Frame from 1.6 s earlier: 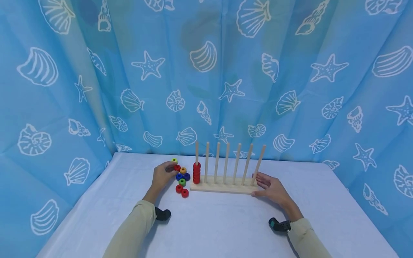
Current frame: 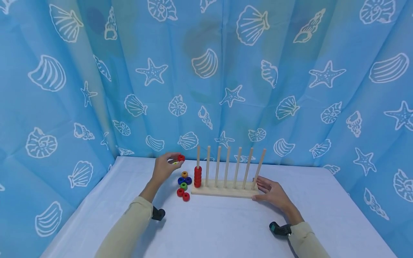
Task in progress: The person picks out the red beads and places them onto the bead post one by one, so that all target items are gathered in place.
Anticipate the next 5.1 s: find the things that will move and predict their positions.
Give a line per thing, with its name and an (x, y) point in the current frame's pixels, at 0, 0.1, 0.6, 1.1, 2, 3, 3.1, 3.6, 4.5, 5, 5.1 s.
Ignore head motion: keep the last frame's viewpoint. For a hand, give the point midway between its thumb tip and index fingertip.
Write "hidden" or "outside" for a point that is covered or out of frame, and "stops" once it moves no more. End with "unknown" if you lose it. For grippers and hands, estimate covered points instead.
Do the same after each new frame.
red bead: (181, 158) (183, 153) (193, 140) (198, 142) (199, 150) (198, 164) stops
left hand: (186, 157) (188, 153) (197, 140) (202, 141) (203, 150) (202, 162) (202, 162) (202, 163) (185, 165) (184, 172) (184, 172)

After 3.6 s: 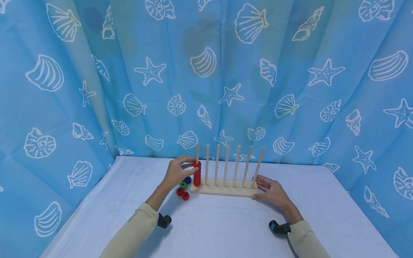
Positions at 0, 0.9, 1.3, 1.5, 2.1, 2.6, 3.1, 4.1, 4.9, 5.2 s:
red bead: (180, 191) (180, 191) (180, 191) (180, 191) (180, 191) (180, 191) (179, 191) (186, 163) (194, 145) (196, 144)
left hand: (201, 163) (184, 164) (183, 171) (183, 171) (185, 181) (186, 187) (186, 188) (191, 162) (199, 145) (200, 144)

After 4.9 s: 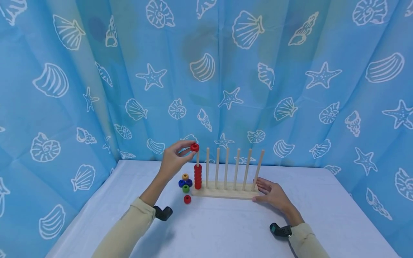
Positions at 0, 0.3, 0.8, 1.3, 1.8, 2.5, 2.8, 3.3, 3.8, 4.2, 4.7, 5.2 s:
red bead: (194, 147) (196, 147) (198, 148) (197, 161) stops
red bead: (187, 199) (187, 199) (187, 199) (187, 199) (187, 199) (187, 199) (187, 199) (187, 199) (187, 199) (187, 198) (187, 199) (186, 177)
left hand: (199, 147) (200, 146) (202, 148) (201, 159) (201, 161) (202, 162) (196, 166) (191, 181) (193, 191) (194, 195) (194, 195) (191, 174)

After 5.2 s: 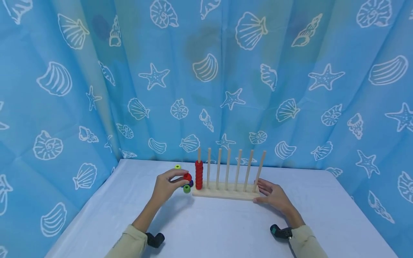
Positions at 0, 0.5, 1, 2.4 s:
red bead: (187, 177) (190, 153) (196, 144) (199, 158)
left hand: (192, 174) (196, 152) (201, 144) (204, 156)

